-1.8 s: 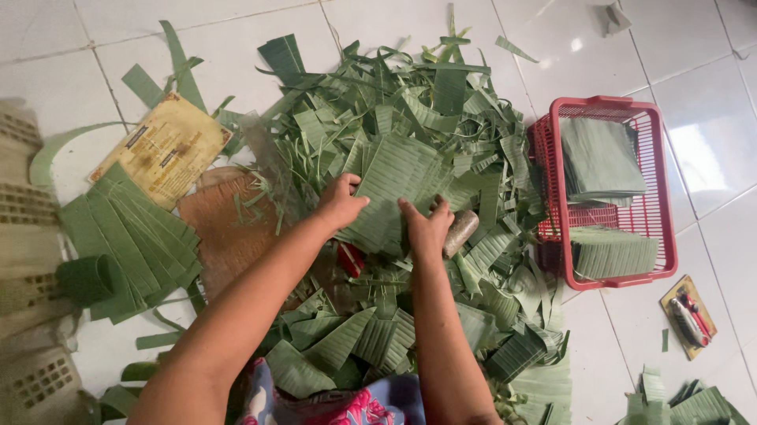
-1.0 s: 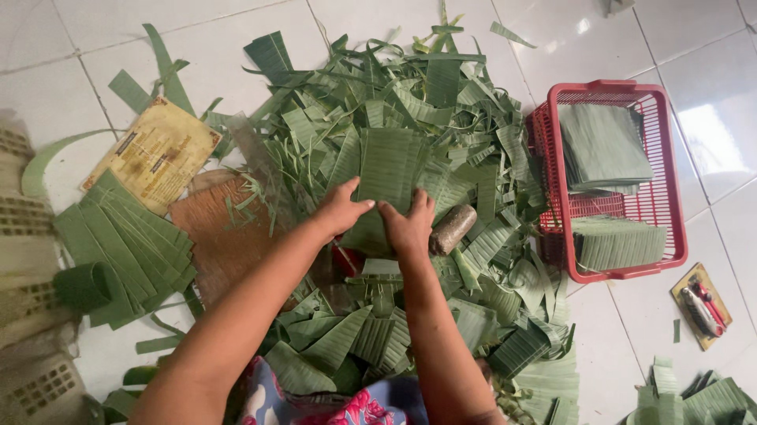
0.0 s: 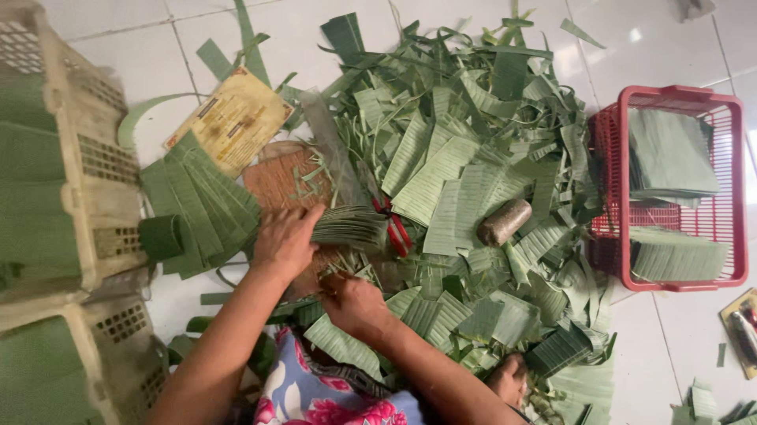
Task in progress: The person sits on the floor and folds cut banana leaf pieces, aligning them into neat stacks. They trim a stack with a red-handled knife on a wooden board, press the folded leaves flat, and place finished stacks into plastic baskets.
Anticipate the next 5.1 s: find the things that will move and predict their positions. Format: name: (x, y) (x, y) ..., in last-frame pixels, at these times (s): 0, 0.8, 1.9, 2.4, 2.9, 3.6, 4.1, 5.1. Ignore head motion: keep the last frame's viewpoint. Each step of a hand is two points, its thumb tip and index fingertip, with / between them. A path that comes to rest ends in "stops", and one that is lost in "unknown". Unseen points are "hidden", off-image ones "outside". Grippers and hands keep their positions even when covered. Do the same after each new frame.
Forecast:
stack of cut banana leaves: (348, 226) (311, 240) (278, 258) (276, 263) (278, 265) (262, 270) (263, 270) (280, 263)
narrow pale banana leaf piece: hidden hidden hidden hidden (307, 219) (332, 228) (354, 213) (395, 183)
left hand: (311, 240)/(318, 204) (284, 243)/(297, 221) (291, 232)/(322, 220) (275, 236)/(316, 223) (275, 223)/(314, 211) (262, 221)/(304, 212) (249, 226)/(286, 215) (274, 218)/(303, 211)
right hand: (321, 291)/(321, 270) (348, 252)/(345, 236) (298, 267)/(315, 216) (309, 296)/(311, 248) (311, 257)/(330, 202) (348, 222)/(347, 216) (369, 205)/(373, 198) (345, 211)/(358, 197)

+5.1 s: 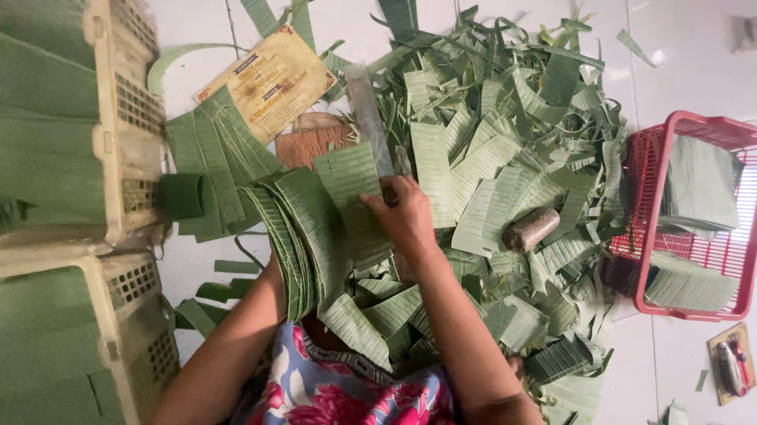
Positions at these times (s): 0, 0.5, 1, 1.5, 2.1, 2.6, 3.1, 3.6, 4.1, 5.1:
stack of cut banana leaves: (302, 240) (299, 238) (295, 239) (281, 243) (277, 237) (283, 243) (285, 244) (274, 238) (301, 247) (269, 244)
rectangular banana leaf piece: hidden (331, 184) (335, 188) (341, 196) (318, 121) stops
rectangular banana leaf piece: hidden hidden hidden hidden hidden hidden hidden hidden (358, 213) (368, 141)
small bunch of banana leaf pieces: hidden hidden hidden hidden hidden (344, 208) (331, 183) (316, 196) stops
left hand: (301, 192)/(332, 189) (290, 198)/(336, 196) (293, 202)/(335, 201) (287, 202)/(325, 200) (272, 200)/(314, 193) (294, 212)/(328, 221) (287, 206)/(332, 206) (278, 196)/(335, 199) (301, 198)/(340, 195) (276, 201)/(313, 197)
right hand: (373, 195)/(387, 182) (327, 237)/(355, 190) (334, 231)/(359, 197) (360, 199)/(367, 167) (300, 235)/(313, 181) (366, 215)/(368, 187) (314, 250)/(344, 204) (373, 291)/(376, 283) (375, 188)/(381, 172) (368, 136)/(372, 128)

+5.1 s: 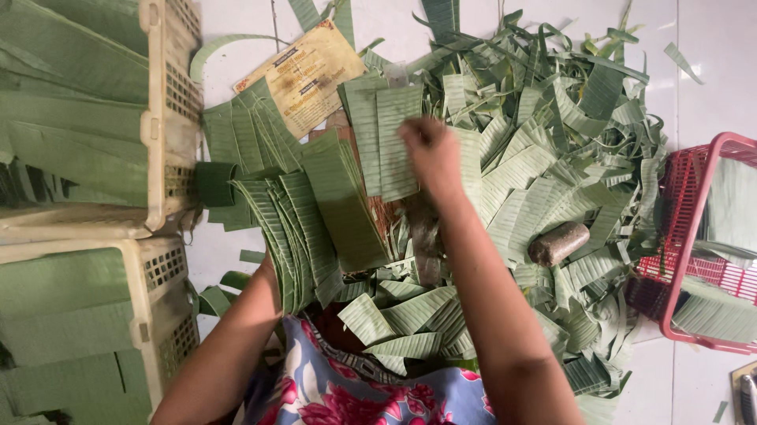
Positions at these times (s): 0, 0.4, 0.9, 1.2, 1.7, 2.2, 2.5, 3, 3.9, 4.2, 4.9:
stack of cut banana leaves: (296, 238) (312, 236) (306, 236) (309, 236) (307, 234) (308, 235) (309, 236) (309, 236) (313, 237) (310, 230) (306, 225)
small bunch of banana leaf pieces: (345, 201) (345, 181) (365, 200) (364, 183) (364, 199) (361, 168) stops
left hand: (306, 196)/(341, 195) (299, 192)/(342, 188) (316, 193)/(353, 194) (309, 193)/(355, 193) (301, 194)/(352, 198) (297, 198)/(352, 202) (300, 190)/(352, 189) (293, 190)/(339, 185) (292, 195)/(339, 193) stops
right hand: (399, 136)/(403, 128) (347, 226)/(359, 174) (386, 214)/(374, 185) (352, 230)/(363, 194) (372, 217)/(381, 203) (333, 252)/(352, 204) (369, 224)/(375, 191) (377, 219)/(376, 207) (363, 227)/(361, 202) (337, 241)/(348, 207) (315, 262)/(333, 208)

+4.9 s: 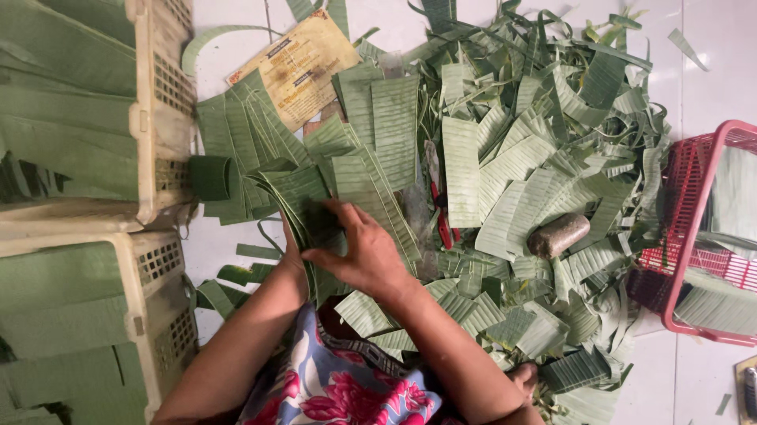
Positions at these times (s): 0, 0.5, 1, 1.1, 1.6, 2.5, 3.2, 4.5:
wide banana leaf piece: hidden hidden hidden hidden (348, 207) (352, 195) (365, 222) (389, 130)
left hand: (285, 188)/(333, 188) (287, 197)/(344, 198) (289, 188)/(338, 192) (288, 188)/(342, 197) (284, 182)/(342, 182) (286, 181)/(338, 184) (291, 186)/(343, 181) (270, 178)/(334, 172)
right hand: (311, 256)/(329, 201) (321, 240)/(339, 188) (327, 239)/(344, 195) (328, 236)/(343, 197) (371, 212)/(372, 206) (360, 243)/(351, 217) (372, 171)/(379, 164) (359, 180)/(364, 166)

